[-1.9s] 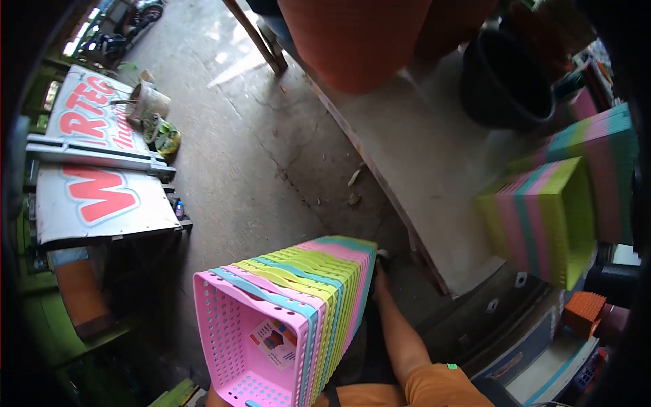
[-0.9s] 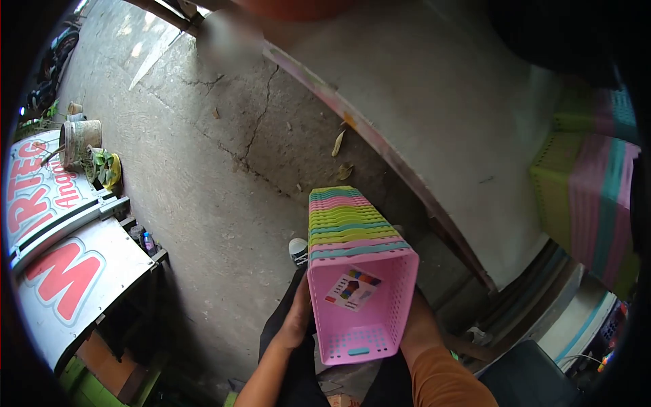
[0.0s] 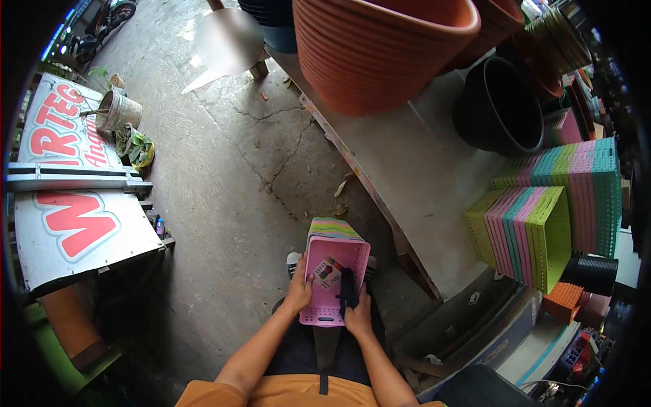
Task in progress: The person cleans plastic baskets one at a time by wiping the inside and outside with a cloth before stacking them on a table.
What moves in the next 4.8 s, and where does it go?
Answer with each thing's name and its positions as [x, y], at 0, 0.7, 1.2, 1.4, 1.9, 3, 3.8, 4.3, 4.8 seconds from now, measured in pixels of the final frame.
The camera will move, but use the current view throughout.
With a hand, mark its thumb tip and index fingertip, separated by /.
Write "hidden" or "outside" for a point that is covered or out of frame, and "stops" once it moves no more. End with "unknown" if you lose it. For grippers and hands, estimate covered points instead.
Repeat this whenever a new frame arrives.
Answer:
small pink plastic basket: [333, 280] [339, 300] [362, 313] [357, 310] [379, 296] outside [247, 396] [225, 398] [285, 301]
dark blue cloth: [348, 288] [371, 319] [395, 332] [395, 325] [352, 329] [183, 346] [222, 350] [274, 366] [216, 384]
left hand: [312, 276]/[305, 255] [335, 319]/[337, 289] [340, 353]/[332, 344] [303, 333]/[282, 281] [294, 346]/[292, 292] outside/[146, 345] outside/[153, 341] outside/[112, 316] [223, 365]/[194, 280]
right hand: [348, 305]/[362, 286] [379, 335]/[397, 310] [413, 344]/[429, 312] [421, 328]/[427, 297] [350, 373]/[320, 345] [221, 390]/[153, 359] [256, 390]/[201, 352] [267, 400]/[264, 365] outside/[218, 383]

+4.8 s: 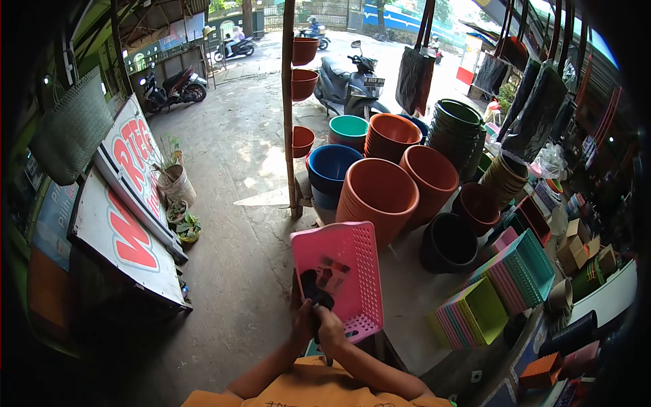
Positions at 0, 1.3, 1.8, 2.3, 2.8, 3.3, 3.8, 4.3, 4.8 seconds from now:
small pink plastic basket: [338, 281] [312, 287] [311, 292] [299, 328] [298, 328] [293, 332] [284, 334] [293, 272] [306, 278]
dark blue cloth: [316, 293] [320, 312] [300, 336] [311, 353] [294, 318] [328, 305] [309, 284] [301, 312] [346, 316]
left hand: [310, 301]/[300, 280] [284, 292]/[282, 267] [278, 284]/[299, 279] [289, 360]/[290, 341] [280, 317]/[285, 319] [283, 329]/[282, 329] [276, 286]/[297, 288] [273, 272]/[287, 269] [258, 268]/[279, 261]
right hand: [317, 305]/[307, 305] [315, 334]/[316, 312] [288, 362]/[286, 340] [315, 357]/[306, 343] [292, 349]/[287, 316] [305, 325]/[316, 294] [295, 313]/[294, 281] [285, 342]/[282, 315] [319, 331]/[346, 310]

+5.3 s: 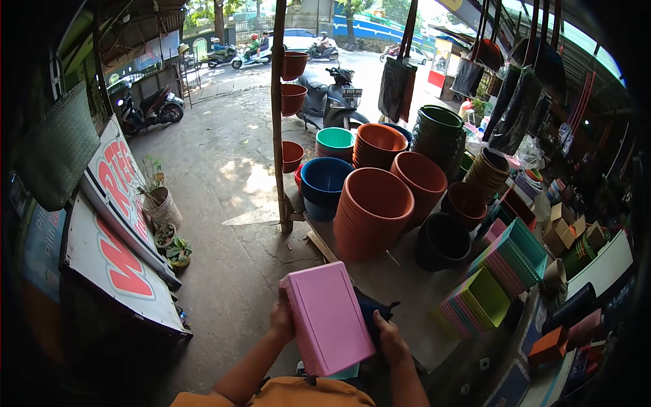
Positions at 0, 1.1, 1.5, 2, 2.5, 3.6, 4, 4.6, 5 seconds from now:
small pink plastic basket: [328, 317] [323, 311] [314, 295] [336, 300] [375, 335] [429, 340] stops
small teal plastic basket: [344, 373] [344, 373] [344, 373] [344, 373] [344, 373] [344, 373] [344, 373] [344, 373] [377, 324]
dark blue cloth: [373, 314] [355, 297] [361, 325] [359, 354] [406, 377] [436, 373] [439, 368] [431, 378] [373, 380]
left hand: [279, 290]/[299, 291] [286, 279]/[305, 273] [268, 272]/[290, 265] [317, 293]/[321, 291] [385, 371]/[386, 364] [408, 333]/[408, 322] [414, 330]/[413, 320] [404, 343]/[402, 331] [331, 360]/[323, 348]
right hand: [378, 309]/[362, 315] [339, 315]/[354, 288] [341, 347]/[354, 321] [372, 344]/[373, 330] [405, 356]/[408, 359] [441, 360]/[442, 362] [445, 355]/[446, 357] [435, 367]/[438, 373] [367, 368]/[374, 367]

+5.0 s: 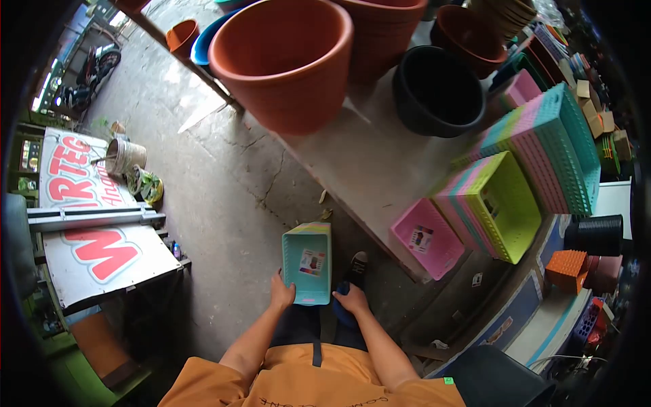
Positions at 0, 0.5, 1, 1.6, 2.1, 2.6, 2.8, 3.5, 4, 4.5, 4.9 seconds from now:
small teal plastic basket: [306, 268] [305, 269] [297, 290] [326, 316] [364, 342] [342, 348] [360, 368] [375, 368] [354, 352] [342, 354] [348, 352]
dark blue cloth: [344, 306] [323, 305] [319, 335] [371, 366] [334, 359] [365, 368] [343, 366] [356, 325] [332, 345] [353, 357] [329, 359]
left hand: [290, 283]/[279, 269] [292, 290]/[286, 278] [278, 297]/[271, 278] [303, 336]/[289, 293] [328, 376]/[321, 332] [312, 376]/[298, 329] [327, 394]/[302, 341] [338, 394]/[314, 338] [320, 391]/[305, 327] [312, 392]/[313, 346] [312, 389]/[316, 354]
right hand: [335, 293]/[347, 286] [320, 289]/[334, 280] [319, 317]/[337, 307] [385, 360]/[376, 353] [330, 373]/[319, 356] [359, 385]/[348, 366] [341, 381]/[342, 362] [330, 337]/[337, 317] [339, 369]/[325, 346] [353, 377]/[356, 351] [323, 379]/[319, 369]

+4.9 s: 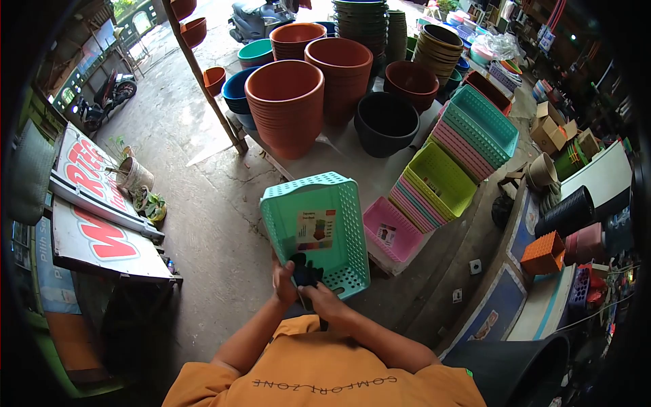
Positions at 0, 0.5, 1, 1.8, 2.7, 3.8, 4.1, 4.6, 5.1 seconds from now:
small teal plastic basket: [316, 234] [339, 253] [332, 257] [316, 234] [317, 261] [336, 257] [327, 284] [354, 215] [343, 221]
dark blue cloth: [304, 273] [328, 246] [329, 216] [313, 274] [368, 237] [350, 238] [365, 233] [352, 274] [401, 267]
left hand: [288, 262]/[294, 242] [316, 274]/[295, 237] [309, 264]/[294, 231] [297, 250]/[279, 221] [321, 262]/[299, 261] [312, 244]/[310, 254] [325, 236]/[333, 244] [313, 204]/[339, 202] [294, 220]/[319, 211]
right hand: [298, 290]/[296, 292] [324, 245]/[306, 244] [337, 256]/[317, 222] [311, 291]/[308, 283] [365, 265]/[363, 230] [337, 272]/[334, 232] [343, 270]/[345, 231] [332, 314]/[335, 277] [382, 287]/[402, 255]

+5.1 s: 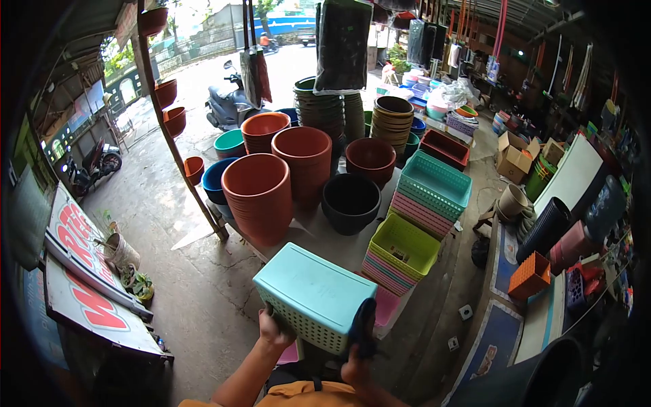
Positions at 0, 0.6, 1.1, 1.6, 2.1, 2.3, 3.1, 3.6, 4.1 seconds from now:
small teal plastic basket: [314, 297] [319, 325] [315, 329] [298, 308] [287, 300] [280, 303] [353, 312] [372, 298] [372, 294]
dark blue cloth: [364, 328] [366, 314] [350, 289] [340, 314] [363, 329] [357, 335] [393, 338] [399, 325] [398, 322]
left hand: [271, 300]/[292, 291] [271, 303]/[293, 302] [275, 314]/[296, 315] [249, 297]/[274, 287] [230, 294]/[252, 285] [271, 323]/[270, 314] [305, 303]/[299, 297] [340, 290]/[338, 287] [341, 285]/[340, 281]
right hand: [350, 346]/[365, 318] [361, 306]/[347, 313] [328, 314]/[344, 283] [318, 343]/[336, 308] [366, 332]/[361, 330] [368, 323]/[365, 325] [384, 331]/[392, 325] [392, 317]/[401, 318] [392, 314]/[399, 316]

